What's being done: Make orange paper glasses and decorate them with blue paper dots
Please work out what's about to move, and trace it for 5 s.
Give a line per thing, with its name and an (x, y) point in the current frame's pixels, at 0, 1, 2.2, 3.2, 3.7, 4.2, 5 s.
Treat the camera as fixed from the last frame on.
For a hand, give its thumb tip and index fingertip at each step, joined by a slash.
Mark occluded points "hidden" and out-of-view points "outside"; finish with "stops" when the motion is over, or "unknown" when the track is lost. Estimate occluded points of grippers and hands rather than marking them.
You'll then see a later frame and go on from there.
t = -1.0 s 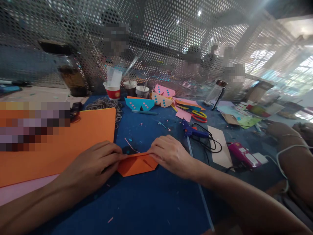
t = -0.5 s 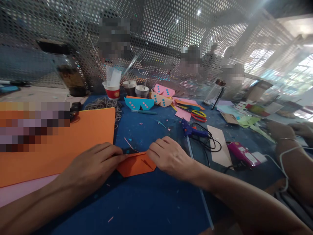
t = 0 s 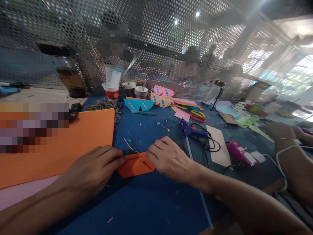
folded orange paper glasses: (136, 165) (135, 167) (137, 164) (137, 161) (133, 144) (120, 137) (128, 155)
left hand: (114, 160)/(125, 162) (109, 164)/(131, 160) (106, 161)/(125, 163) (123, 155)/(127, 155) (124, 151)/(124, 147) (130, 158)/(125, 153) (124, 198)/(143, 195)
right hand: (150, 156)/(152, 159) (147, 158)/(141, 157) (158, 153)/(157, 159) (153, 146)/(155, 147) (162, 133)/(160, 130) (134, 176)/(146, 156) (158, 148)/(152, 145)

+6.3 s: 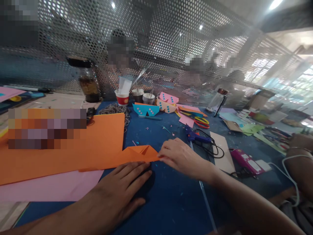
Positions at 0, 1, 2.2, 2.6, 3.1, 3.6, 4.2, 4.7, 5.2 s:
folded orange paper glasses: (136, 155) (140, 154) (147, 162) (144, 162) (146, 167) stops
blue pen: (151, 118) (151, 118) (151, 118) (151, 118) (150, 118) (151, 124) (150, 155) (158, 154) (184, 136)
translucent pen cap: (142, 116) (142, 116) (142, 116) (142, 116) (141, 116) (140, 120) (137, 154) (145, 152) (140, 144)
left hand: (145, 198)/(153, 174) (143, 196)/(154, 179) (136, 160)/(137, 158) (131, 156)/(132, 156) (132, 160)/(136, 160) (131, 140)/(127, 130) (140, 162)/(139, 153) (143, 155)/(146, 153) (131, 142)/(129, 143)
right hand: (160, 159)/(159, 158) (140, 145)/(141, 146) (160, 134)/(163, 136) (172, 122)/(175, 121) (152, 119)/(150, 117) (155, 126)/(152, 125) (153, 152)/(148, 154) (155, 156)/(151, 156) (178, 138)/(170, 135)

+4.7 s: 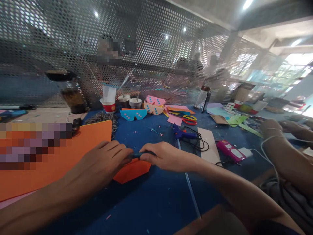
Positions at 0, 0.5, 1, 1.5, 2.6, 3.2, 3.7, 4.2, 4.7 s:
folded orange paper glasses: (133, 170) (133, 170) (139, 166) (142, 166) stops
blue pen: (141, 155) (165, 136) (164, 142) (160, 149) (164, 145) (167, 149) (167, 151) stops
translucent pen cap: (132, 155) (126, 149) (122, 143) stops
left hand: (129, 159)/(133, 156) (117, 148)/(117, 149) (130, 167)/(138, 163) (134, 180)/(141, 165) (139, 188)/(148, 167) (138, 192)/(147, 170) (139, 192)/(147, 170) (139, 192)/(148, 170) (139, 190)/(148, 169)
right hand: (139, 158)/(137, 159) (161, 138)/(155, 136) (164, 146)/(159, 138) (165, 152)/(154, 150) (159, 148)/(157, 145) (156, 148)/(156, 153) (155, 151)/(160, 156) (154, 152)/(159, 157) (154, 152)/(157, 157)

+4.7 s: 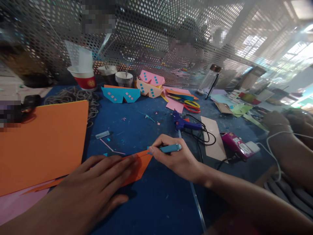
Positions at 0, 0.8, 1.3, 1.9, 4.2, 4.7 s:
folded orange paper glasses: (133, 168) (133, 168) (133, 167) (133, 168) (120, 171) (118, 172)
blue pen: (165, 149) (165, 150) (165, 150) (164, 150) (165, 145) (163, 142)
left hand: (127, 195)/(140, 168) (129, 196)/(140, 168) (128, 196)/(140, 168) (127, 195)/(140, 167) (55, 202)/(79, 177) (63, 206)/(86, 183)
right hand: (148, 149)/(152, 154) (148, 150)/(151, 154) (148, 150)/(151, 154) (147, 150)/(151, 156) (155, 148)/(149, 144) (154, 146)/(148, 143)

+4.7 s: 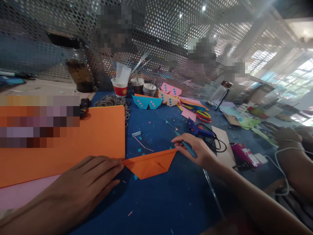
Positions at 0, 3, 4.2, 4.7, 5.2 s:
blue pen: (185, 144) (150, 166) (231, 132) (229, 127) (210, 137)
right hand: (178, 147)/(172, 143) (133, 164)/(135, 168) (213, 117)/(207, 119) (219, 113)/(208, 115) (198, 126)/(192, 128)

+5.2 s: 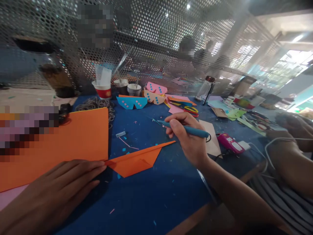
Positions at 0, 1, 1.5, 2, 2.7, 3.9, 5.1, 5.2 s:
blue pen: (183, 129) (177, 137) (178, 136) (181, 137) (179, 138) (156, 145) stops
translucent pen cap: (121, 134) (121, 134) (121, 134) (121, 134) (121, 134) (133, 141) (136, 146) (137, 146)
right hand: (171, 119)/(167, 122) (163, 130)/(160, 130) (165, 130)/(162, 131) (167, 129)/(163, 130) (165, 130)/(161, 131) (153, 140)/(149, 143) (149, 146)/(149, 146) (150, 142)/(149, 145)

